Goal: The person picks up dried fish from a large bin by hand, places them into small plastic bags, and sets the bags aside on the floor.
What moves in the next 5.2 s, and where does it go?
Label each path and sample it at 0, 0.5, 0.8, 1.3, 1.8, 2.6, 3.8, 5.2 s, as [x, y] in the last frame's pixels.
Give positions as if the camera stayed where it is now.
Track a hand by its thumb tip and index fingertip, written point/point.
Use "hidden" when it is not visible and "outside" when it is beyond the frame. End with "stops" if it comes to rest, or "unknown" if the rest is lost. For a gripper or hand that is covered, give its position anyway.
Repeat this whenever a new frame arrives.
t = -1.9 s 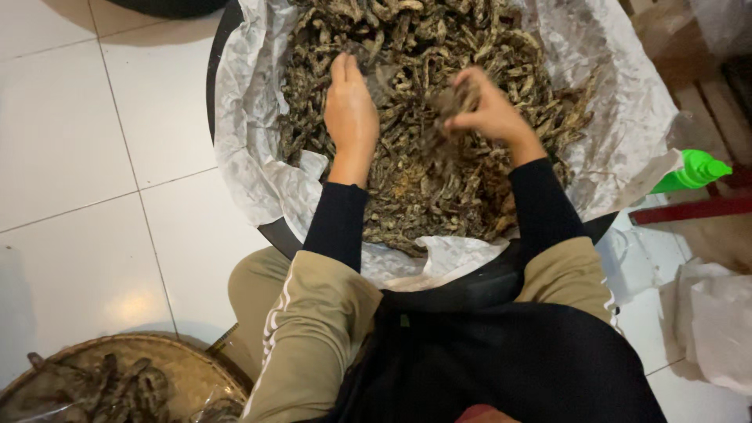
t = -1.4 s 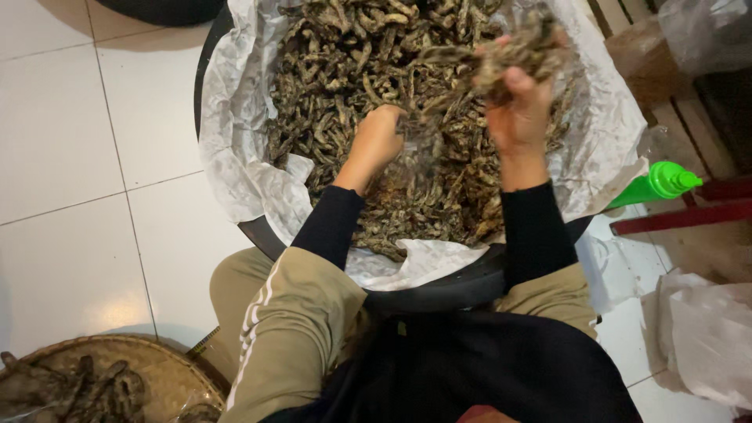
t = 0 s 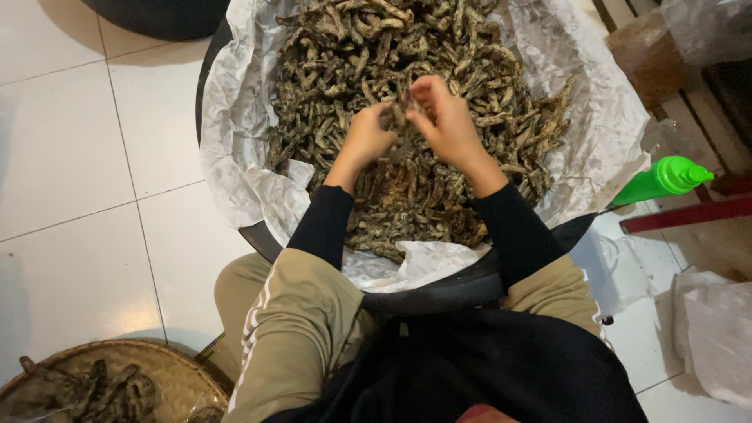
small clear plastic bag: [397, 147] [388, 146] [387, 124] [338, 81] [341, 86] [376, 112] [384, 147] [368, 147]
handful of dried fish: [399, 112] [389, 124] hidden hidden hidden hidden hidden hidden
handful of dried fish: hidden hidden hidden hidden hidden [453, 86] [401, 108] [375, 123]
left hand: [394, 137]/[393, 106] [398, 134]/[394, 103] [382, 123]/[378, 93] [337, 98]/[322, 69] [342, 93]/[326, 68] [373, 113]/[363, 82] [375, 131]/[377, 106] [364, 109]/[359, 113]
right hand: [407, 116]/[412, 91] [402, 129]/[395, 116] [416, 105]/[421, 98] [347, 172]/[370, 145] [339, 209]/[358, 179] [443, 106]/[452, 77] [404, 118]/[406, 90] [398, 140]/[391, 139]

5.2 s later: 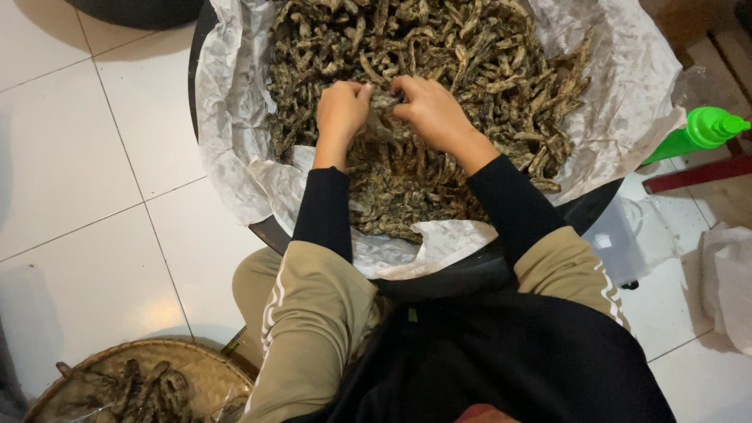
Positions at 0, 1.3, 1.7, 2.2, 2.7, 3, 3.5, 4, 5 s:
small clear plastic bag: [376, 127] [379, 123] [385, 115] [366, 124] [369, 120] [367, 118] [369, 117] [372, 125] [367, 130]
dried fish piece: hidden hidden hidden hidden hidden hidden hidden [384, 83] [371, 93]
left hand: [369, 86]/[364, 91] [355, 88]/[364, 77] [357, 85]/[369, 74] [345, 95]/[358, 83] [344, 93]/[356, 78] [348, 93]/[359, 77] [349, 95]/[359, 80] [350, 100]/[367, 80] [363, 98]/[373, 77]
right hand: [407, 117]/[400, 116] [411, 95]/[413, 94] [423, 82]/[416, 89] [431, 83]/[431, 76] [424, 159]/[420, 149] [420, 140]/[418, 126] [412, 142]/[407, 132] [415, 90]/[413, 82] [383, 103]/[382, 96]

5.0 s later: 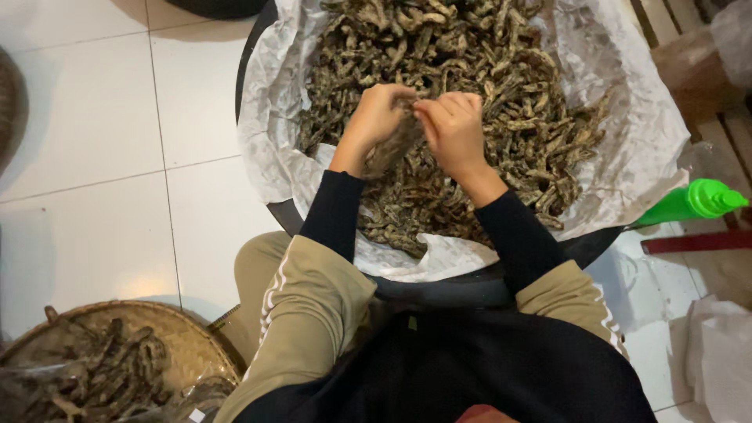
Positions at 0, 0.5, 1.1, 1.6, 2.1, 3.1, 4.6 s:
small clear plastic bag: [397, 139] [363, 123] outside outside outside outside hidden
left hand: [399, 108]/[411, 90] [332, 118]/[342, 89] outside outside [261, 344]/[243, 325] [286, 189]/[267, 180] [424, 80]/[363, 45]
right hand: [419, 114]/[420, 108] [427, 117]/[427, 100] [425, 141]/[432, 148] [422, 134]/[414, 117] [416, 146]/[411, 126] [415, 119]/[412, 94] [548, 48]/[547, 37]

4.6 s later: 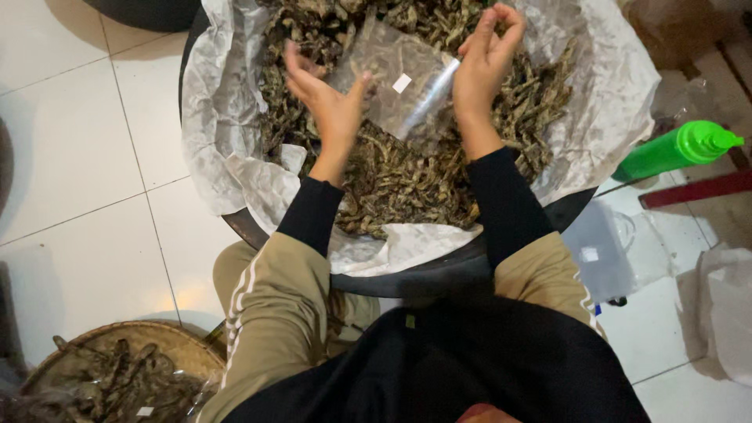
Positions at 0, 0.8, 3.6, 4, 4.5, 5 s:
small clear plastic bag with white label: [402, 82] [435, 87] hidden [468, 59] [529, 34] [451, 124]
left hand: [371, 73]/[302, 45] [430, 110]/[455, 73] unknown
right hand: [489, 24]/[489, 13] [478, 28]/[492, 29] [370, 171]/[377, 154] [375, 175]/[374, 165] [376, 171]/[372, 155] [385, 110]/[388, 93]

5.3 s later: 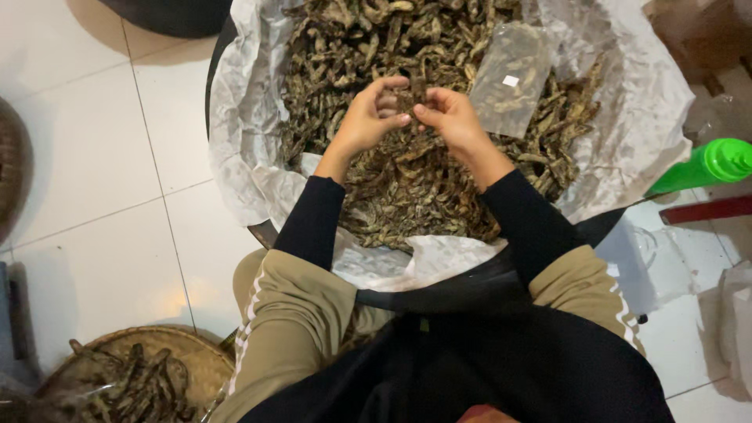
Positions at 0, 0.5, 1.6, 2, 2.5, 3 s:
dried fish piece: hidden hidden hidden hidden [362, 147] [396, 89]
left hand: [407, 120]/[405, 82] [415, 97]/[396, 62] [370, 86]/[351, 66] [352, 85]/[336, 66] [328, 56]/[304, 50] [398, 89]/[382, 49]
right hand: [416, 106]/[415, 100] [434, 94]/[430, 84] [411, 166]/[406, 163] [386, 180]/[382, 171] [366, 163]/[365, 146] [402, 107]/[400, 83]

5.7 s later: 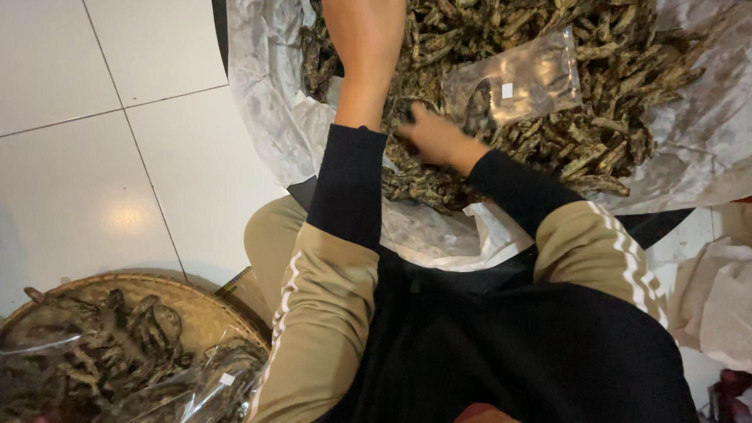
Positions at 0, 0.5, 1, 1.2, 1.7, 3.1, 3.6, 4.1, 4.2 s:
small clear plastic bag with white label: [511, 87] [511, 87] [511, 87] [511, 87] [511, 87] outside [451, 16] outside outside
right hand: [416, 142]/[408, 120] [422, 164]/[411, 154] [448, 90]/[453, 80] [459, 98]/[461, 82] [440, 189]/[441, 162] [442, 168]/[435, 142] [466, 127]/[462, 100] [499, 75]/[491, 36] [501, 74]/[496, 25]

